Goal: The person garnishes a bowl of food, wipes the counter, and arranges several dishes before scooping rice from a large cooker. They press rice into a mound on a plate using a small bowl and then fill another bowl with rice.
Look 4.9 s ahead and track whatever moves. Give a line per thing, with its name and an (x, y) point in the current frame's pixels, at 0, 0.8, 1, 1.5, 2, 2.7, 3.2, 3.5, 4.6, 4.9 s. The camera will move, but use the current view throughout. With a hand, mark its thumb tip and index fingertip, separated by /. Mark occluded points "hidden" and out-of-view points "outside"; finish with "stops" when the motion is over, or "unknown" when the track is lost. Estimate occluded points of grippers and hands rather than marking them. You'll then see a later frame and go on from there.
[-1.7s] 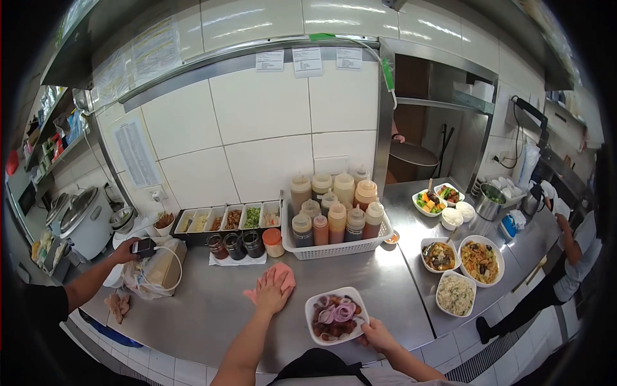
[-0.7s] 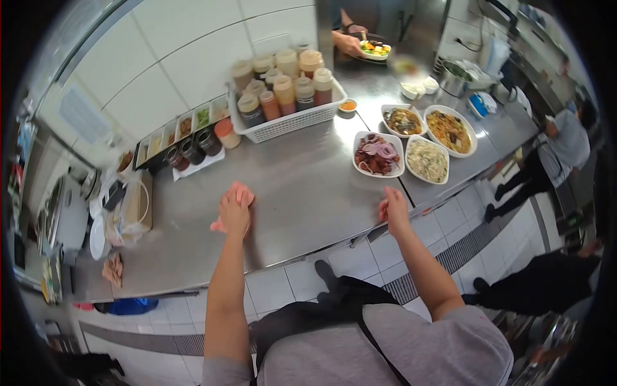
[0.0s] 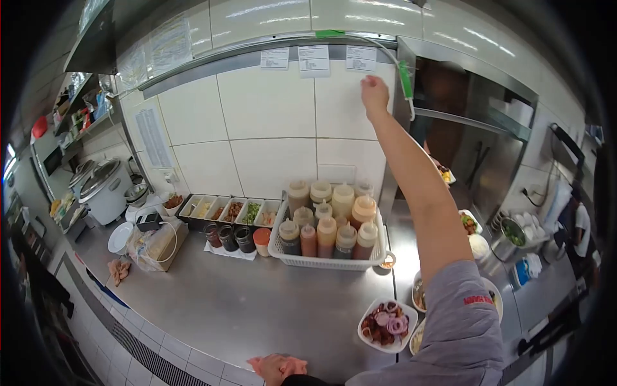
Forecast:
pink cleaning cloth: (280, 366) (281, 362) (289, 363) outside outside outside (308, 337) stops
paper order ticket: (361, 59) (429, 306) (479, 309) (544, 265) (550, 248) (544, 265) hidden hidden hidden hidden
left hand: (303, 327)/(295, 328) (290, 358)/(286, 363) (297, 353)/(296, 366) outside outside outside (292, 344)/(284, 342) outside unknown
right hand: (366, 80)/(368, 80) (441, 302)/(429, 301) (485, 315)/(478, 309) (541, 268)/(542, 264) (547, 250)/(547, 246) (523, 256)/(525, 243) (461, 304)/(461, 299) (337, 368)/(336, 360) (124, 373)/(123, 372) outside

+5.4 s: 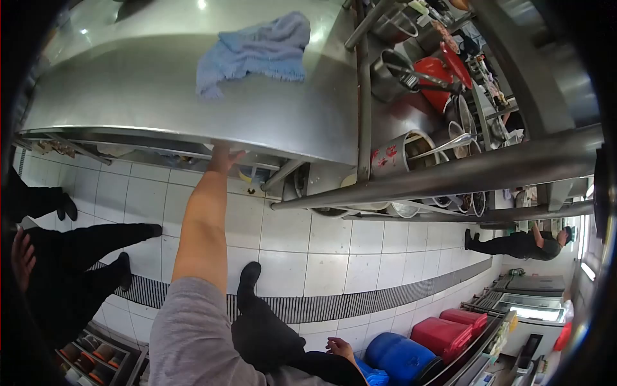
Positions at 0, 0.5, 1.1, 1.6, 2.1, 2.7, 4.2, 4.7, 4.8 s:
large round white plate: (216, 165) (202, 186) (409, 331) outside outside outside stops
left hand: (238, 147)/(233, 141) (184, 215)/(190, 208) (382, 314)/(381, 307) (449, 367)/(447, 365) outside outside outside outside outside
right hand: (329, 342)/(328, 340) (344, 338)/(343, 335) (414, 363)/(409, 355) outside outside outside outside outside outside

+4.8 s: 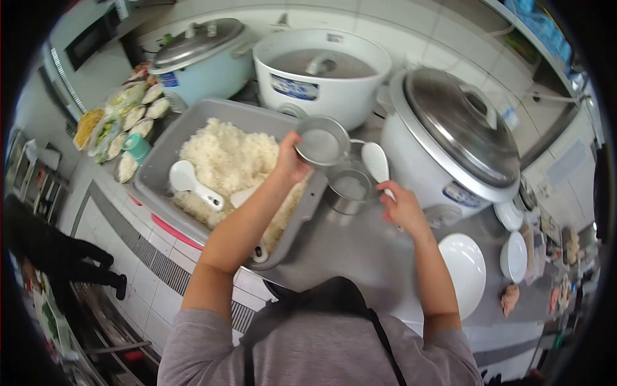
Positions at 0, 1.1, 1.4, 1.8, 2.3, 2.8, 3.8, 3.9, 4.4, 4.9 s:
small metal rice mold cup: (321, 142) (253, 197) (260, 187) (290, 172) (162, 174) (162, 177) (181, 169) (190, 170) (416, 110) (425, 79)
white plastic rice paddle: (381, 176) (254, 172) (280, 165) (288, 122) (475, 90) (369, 13) (350, 18) (382, 12) (467, 116) (438, 116)
large steel rice cooker lid: (461, 125) (461, 125) (461, 125) (461, 125) (463, 123) (353, 52) (327, 62) stops
left hand: (301, 135)/(317, 132) (213, 201)/(232, 187) (242, 190)/(250, 171) (237, 179)/(275, 152) (146, 190)/(167, 163) (150, 200)/(168, 176) (155, 186)/(171, 169) (160, 188)/(178, 168) (366, 132)/(356, 101) (397, 85)/(382, 65)
right hand: (387, 201)/(380, 190) (286, 193)/(272, 178) (292, 180)/(282, 159) (313, 137)/(318, 135) (487, 108)/(490, 104) (379, 22)/(382, 20) (343, 21)/(353, 19) (395, 24)/(398, 21) (480, 120)/(470, 109) (449, 119)/(441, 108)

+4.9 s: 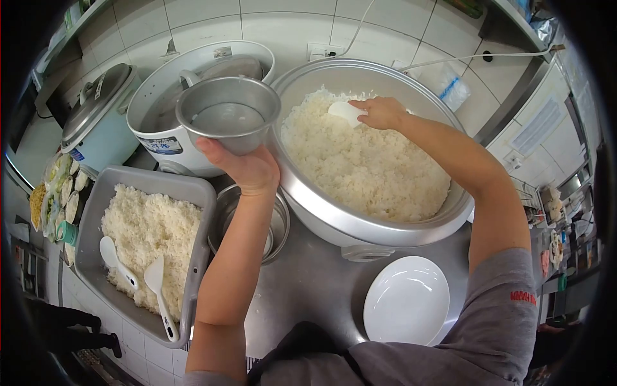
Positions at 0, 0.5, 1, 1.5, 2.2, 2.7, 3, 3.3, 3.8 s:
small metal rice mold cup: (228, 115) (241, 110) (253, 105) (360, 108) (312, 110) (313, 109) (307, 106) (316, 112) (324, 121)
white plastic rice paddle: (354, 112) (336, 146) (392, 193) (403, 89) (373, 161) (380, 180) (378, 184) (428, 160) (342, 116)
right hand: (363, 118)/(351, 104) (342, 155)/(329, 137) (395, 196)/(397, 198) (411, 104)/(405, 86) (386, 173)/(373, 151) (383, 196)/(365, 168) (384, 198)/(365, 176) (433, 157)/(430, 161) (379, 158)/(368, 122)

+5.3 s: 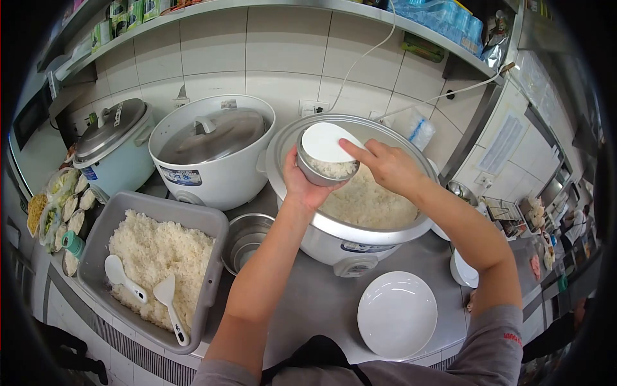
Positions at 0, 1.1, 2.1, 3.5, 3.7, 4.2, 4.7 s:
small metal rice mold cup: (327, 160) (188, 304) (360, 300) (382, 313) (385, 308) (387, 304) (313, 297)
white plastic rice paddle: (337, 145) (170, 341) (450, 303) (395, 292) (407, 289) (459, 326) (389, 316)
left hand: (293, 148)/(321, 138) (147, 327)/(156, 306) (336, 296)/(367, 294) (389, 324)/(395, 313) (392, 327)/(398, 316) (402, 329)/(394, 317) (311, 314)/(325, 310)
right hand: (375, 168)/(340, 149) (197, 349)/(168, 333) (455, 301)/(447, 284) (408, 307)/(415, 305) (410, 308)/(419, 307) (448, 338)/(447, 337) (402, 328)/(402, 323)

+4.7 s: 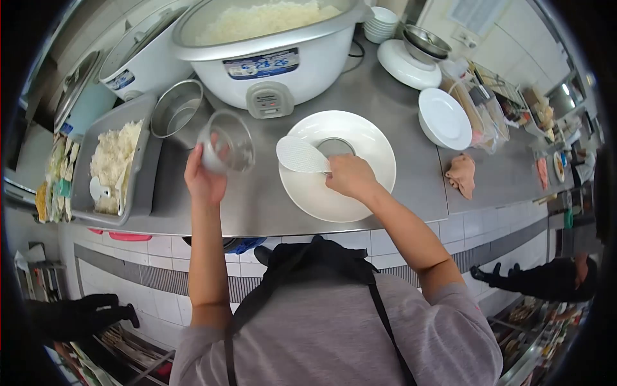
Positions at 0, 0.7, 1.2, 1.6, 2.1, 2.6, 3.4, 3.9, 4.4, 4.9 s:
small metal rice mold cup: (227, 143) (212, 171) (185, 108) stops
white plastic rice paddle: (310, 159) (220, 148) (361, 130) (339, 137) (332, 141) (315, 149) (178, 101) stops
crumpled peach rag: (461, 175) (461, 175) (461, 175) (461, 175) (461, 175) (461, 175) (461, 175) (461, 175) (445, 176) (368, 123)
left hand: (193, 148)/(207, 141) (175, 168)/(200, 148) (178, 98)/(163, 85) (145, 126)/(153, 121) (117, 179)/(115, 173) (121, 181)/(119, 174) (125, 182)/(121, 175) (118, 180)/(115, 172) (282, 130)/(282, 121) (309, 122)/(305, 132)
right hand: (333, 178)/(335, 172) (211, 174)/(211, 153) (371, 131)/(365, 123) (351, 132)/(348, 132) (326, 133)/(320, 132) (319, 144)/(324, 147) (163, 113)/(170, 109) (403, 125)/(405, 116) (451, 163)/(461, 163) (363, 137)/(354, 130)

